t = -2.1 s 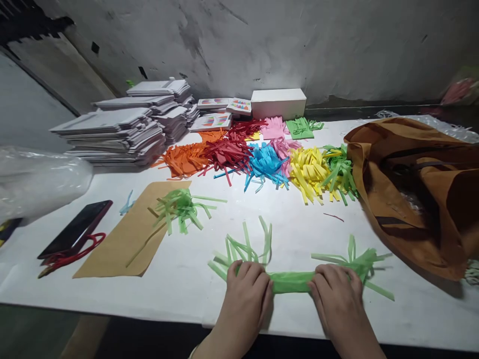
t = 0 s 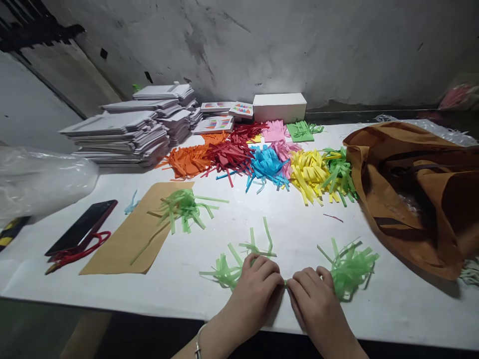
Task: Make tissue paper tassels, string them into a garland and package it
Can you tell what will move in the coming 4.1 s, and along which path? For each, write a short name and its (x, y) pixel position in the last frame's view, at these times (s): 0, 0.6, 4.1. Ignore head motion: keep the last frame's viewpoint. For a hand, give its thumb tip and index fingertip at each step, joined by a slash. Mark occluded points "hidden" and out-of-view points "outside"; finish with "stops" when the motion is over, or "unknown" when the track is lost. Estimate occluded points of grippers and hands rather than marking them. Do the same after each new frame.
green fringed tissue paper strip: (286, 283) (295, 285) (302, 325)
left hand: (278, 281)/(282, 288) (273, 276)/(278, 282) (300, 344)/(298, 335)
right hand: (292, 284)/(287, 293) (316, 280)/(313, 287) (311, 331)/outside

